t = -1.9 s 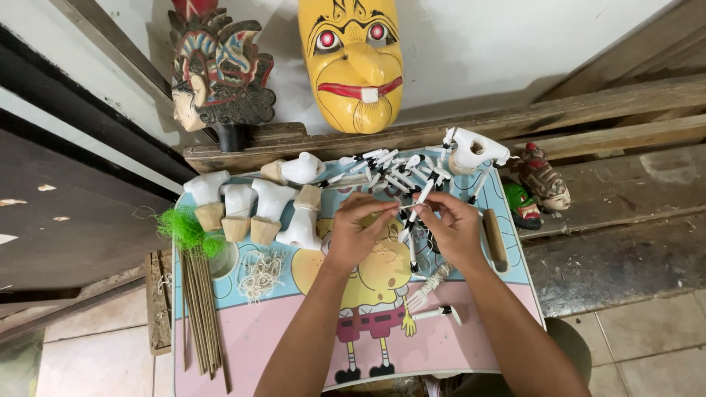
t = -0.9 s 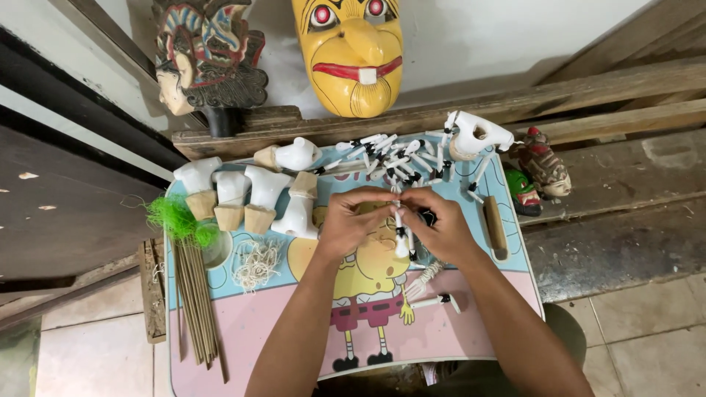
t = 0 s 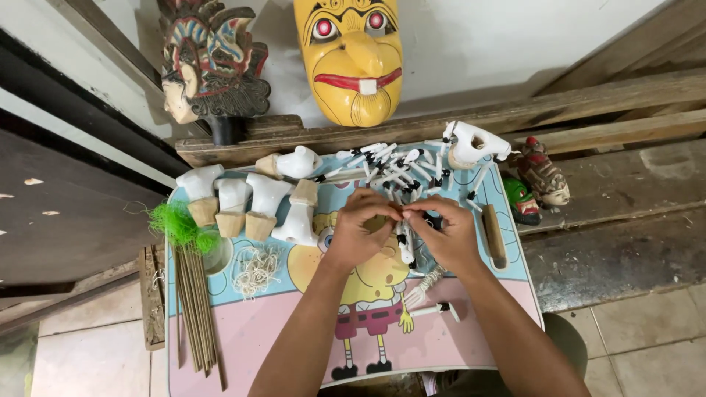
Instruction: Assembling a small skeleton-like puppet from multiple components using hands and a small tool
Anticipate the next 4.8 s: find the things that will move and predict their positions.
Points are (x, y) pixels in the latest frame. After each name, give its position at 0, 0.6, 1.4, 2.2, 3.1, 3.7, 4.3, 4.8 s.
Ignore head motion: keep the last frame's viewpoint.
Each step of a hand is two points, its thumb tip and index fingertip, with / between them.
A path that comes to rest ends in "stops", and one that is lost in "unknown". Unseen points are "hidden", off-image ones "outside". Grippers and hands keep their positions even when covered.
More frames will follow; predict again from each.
white jointed puppet arm: (403, 236) (397, 231) (395, 217) (390, 226) (393, 230) (394, 231) (402, 233) (389, 230)
left hand: (396, 216)/(400, 219) (393, 215)/(399, 214) (394, 209)/(391, 206) (396, 209)/(398, 207) stops

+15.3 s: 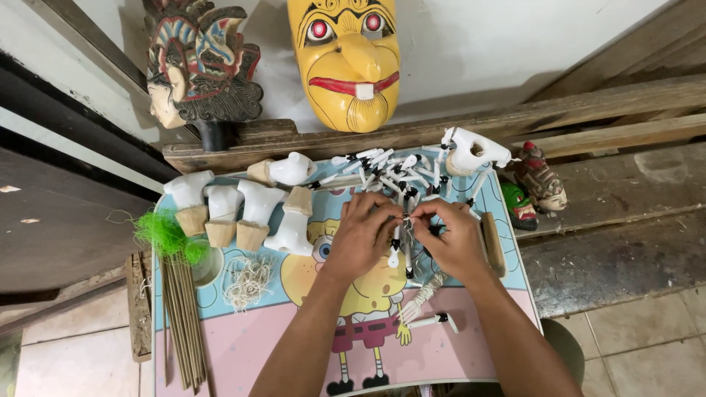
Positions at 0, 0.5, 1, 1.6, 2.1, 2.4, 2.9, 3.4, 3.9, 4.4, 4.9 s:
white jointed puppet arm: (396, 243) (392, 241) (393, 241) (404, 206) (403, 205) (401, 204) (397, 205) (396, 202) (385, 198) (398, 205) (388, 201)
left hand: (398, 219)/(402, 217) (398, 218)/(399, 216) (399, 221)/(400, 217) (390, 212)/(391, 210) (402, 222)/(398, 209) (397, 220)/(396, 211) (395, 221)/(391, 211) (391, 222)/(390, 212) (384, 220)/(384, 212) (391, 222)/(390, 209) (386, 216)/(390, 214)
right hand: (412, 220)/(413, 218) (409, 222)/(403, 207) (408, 219)/(407, 217) (401, 219)/(399, 216) (405, 219)/(402, 218) (403, 219)/(402, 219) (403, 219)/(401, 217) (409, 217)/(407, 217) (406, 218)/(401, 214) stops

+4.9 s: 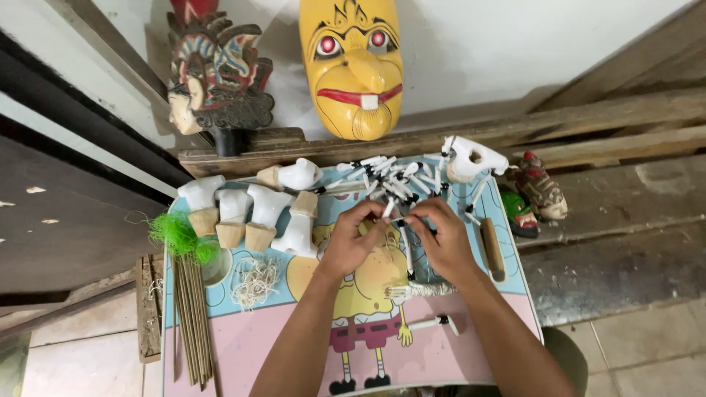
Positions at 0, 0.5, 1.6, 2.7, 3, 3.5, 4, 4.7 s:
white jointed puppet arm: (390, 205) (373, 201) (376, 193) (360, 198) (350, 194) (348, 193) (356, 194) (346, 194)
bundle of white string: (424, 290) (423, 286) (422, 281) (431, 290) (429, 285) (431, 272) stops
left hand: (389, 220)/(392, 217) (369, 204)/(378, 212) (375, 208)/(378, 210) (393, 218)/(390, 208) (385, 211)/(382, 203) (382, 208)/(379, 203) (384, 213)/(381, 207) (381, 208)/(379, 202)
right hand: (412, 213)/(406, 215) (415, 216)/(409, 215) (414, 216)/(407, 221) (414, 217)/(405, 217) (414, 220)/(406, 213) (424, 209)/(420, 203) (438, 201)/(433, 198) (426, 208)/(418, 204)

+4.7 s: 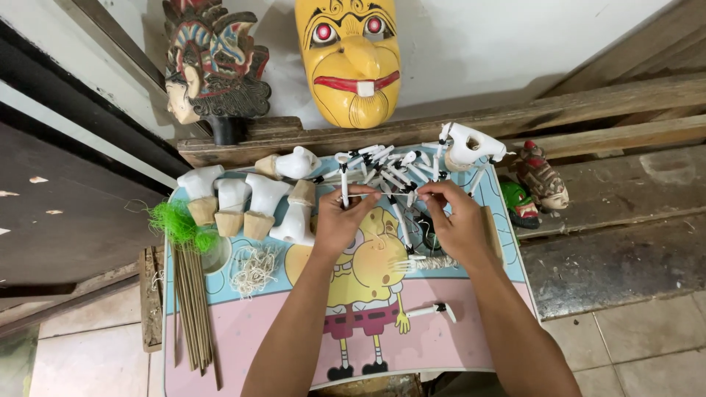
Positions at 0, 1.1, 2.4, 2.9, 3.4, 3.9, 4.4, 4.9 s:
white jointed puppet arm: (344, 183) (343, 181) (352, 186) (354, 186) (353, 186) (355, 185) (364, 190) (365, 190)
black-handled scissors: (427, 232) (446, 226) (424, 216) (422, 215) (436, 221) (428, 220) (414, 215) (413, 219)
left hand: (380, 197)/(377, 191) (373, 201)/(375, 195) (380, 204)/(379, 198) (383, 204)/(381, 200) (381, 204)/(382, 199) (383, 207)/(382, 201) (389, 212)/(391, 205) (389, 214)/(391, 207)
right hand: (424, 197)/(416, 192) (453, 245)/(448, 221) (408, 227)/(430, 193) (416, 227)/(430, 182) (410, 231)/(428, 190) (408, 233)/(418, 201) (393, 220)/(406, 194) (393, 222)/(400, 207)

